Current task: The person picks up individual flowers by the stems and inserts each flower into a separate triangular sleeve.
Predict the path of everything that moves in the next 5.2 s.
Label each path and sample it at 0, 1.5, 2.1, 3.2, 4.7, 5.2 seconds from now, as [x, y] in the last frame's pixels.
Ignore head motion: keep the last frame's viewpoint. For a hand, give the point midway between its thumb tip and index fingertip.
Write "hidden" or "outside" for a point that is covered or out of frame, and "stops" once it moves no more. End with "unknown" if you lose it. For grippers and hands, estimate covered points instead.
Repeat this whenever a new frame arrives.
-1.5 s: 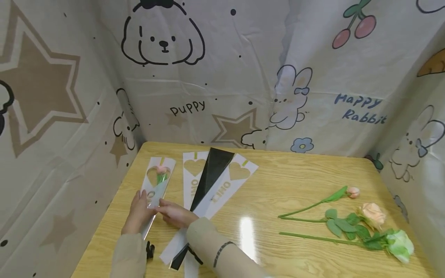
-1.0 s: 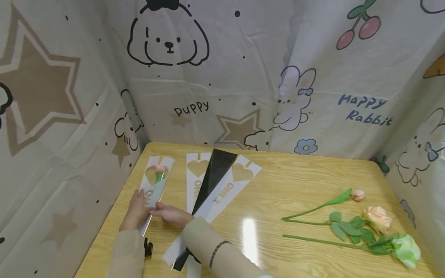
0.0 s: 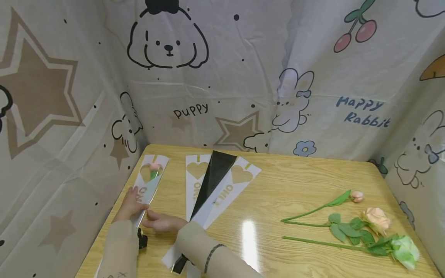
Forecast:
white ONLY sleeve with heart window: [217, 203] [215, 197] [214, 197] [214, 198] [214, 211] [214, 212]
left hand: [140, 194] [228, 185] [231, 190] [232, 191] [249, 178] [249, 184]
right hand: [143, 213] [243, 168] [249, 169] [255, 166] [255, 188] [259, 191]

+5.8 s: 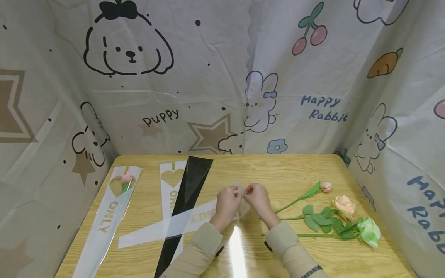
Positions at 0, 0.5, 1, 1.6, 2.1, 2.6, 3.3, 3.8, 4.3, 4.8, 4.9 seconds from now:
white ONLY sleeve with heart window: [190, 220] [190, 218] [190, 216] [190, 216] [191, 212] [194, 212] [197, 208] [196, 213] [197, 212] stops
right hand: [239, 193] [241, 194] [238, 196] [241, 197] [241, 198] [244, 197] [243, 192] [249, 192] [249, 191] [249, 188] [250, 186]

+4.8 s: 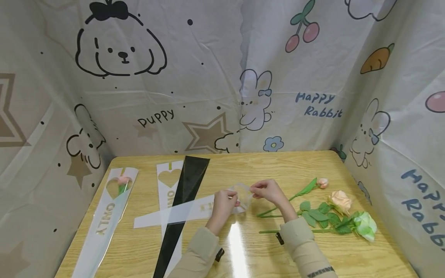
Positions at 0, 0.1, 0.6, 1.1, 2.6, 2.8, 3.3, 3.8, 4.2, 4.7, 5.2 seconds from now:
pale peach tulip: [295, 196] [295, 196] [295, 196] [293, 198] [291, 193] [291, 189] [293, 174] [289, 165] [282, 164] [275, 167] [268, 171]
right hand: [245, 186] [247, 184] [278, 178] [286, 194] [283, 192] [282, 187] [283, 174] [278, 165] [269, 165] [262, 169] [256, 171]

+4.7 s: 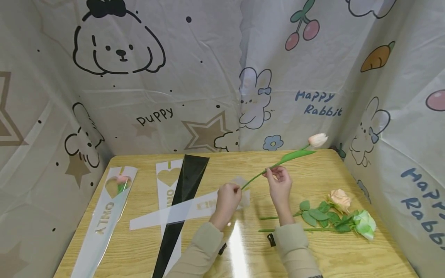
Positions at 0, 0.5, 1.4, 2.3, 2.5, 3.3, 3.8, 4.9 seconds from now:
pale peach tulip: [275, 166] [267, 170] [251, 177] [247, 179] stops
left hand: [236, 187] [237, 186] [238, 182] [237, 181] [237, 180] [239, 180] [238, 178] [235, 174]
right hand: [262, 168] [256, 170] [242, 178] [239, 182] [239, 182] [239, 183] [239, 183] [249, 176]

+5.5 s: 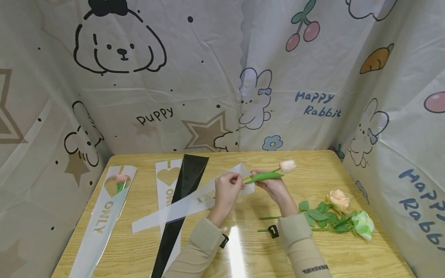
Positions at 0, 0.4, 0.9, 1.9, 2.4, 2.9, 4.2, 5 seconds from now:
white ONLY sleeve with heart window: [196, 202] [198, 203] [203, 203] [221, 198] [220, 198] [223, 192] [236, 197] [226, 190]
pale peach tulip: [249, 181] [249, 181] [246, 177] [243, 170] [243, 166] [246, 163] [245, 158] [234, 159]
left hand: [236, 175] [236, 174] [236, 171] [233, 161] [228, 156] [225, 154] [226, 145] [224, 145]
right hand: [247, 172] [245, 172] [248, 170] [246, 157] [250, 153] [253, 148] [251, 139] [246, 141]

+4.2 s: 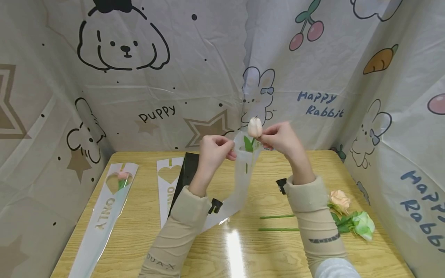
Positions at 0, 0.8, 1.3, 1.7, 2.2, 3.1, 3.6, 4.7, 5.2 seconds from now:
white ONLY sleeve with heart window: [238, 196] [228, 189] [226, 189] [218, 188] [214, 184] [194, 178] [194, 178] [198, 179] [201, 180]
pale peach tulip: [248, 157] [236, 158] [235, 157] [231, 160] [239, 147] [236, 153] [236, 154] hidden [217, 171]
left hand: [228, 144] [226, 144] [227, 143] [228, 141] [229, 140] [229, 142] [229, 142] [235, 147] [207, 154]
right hand: [253, 138] [248, 140] [240, 128] [239, 135] [238, 141] [236, 147] [246, 139] [226, 175] [226, 175]

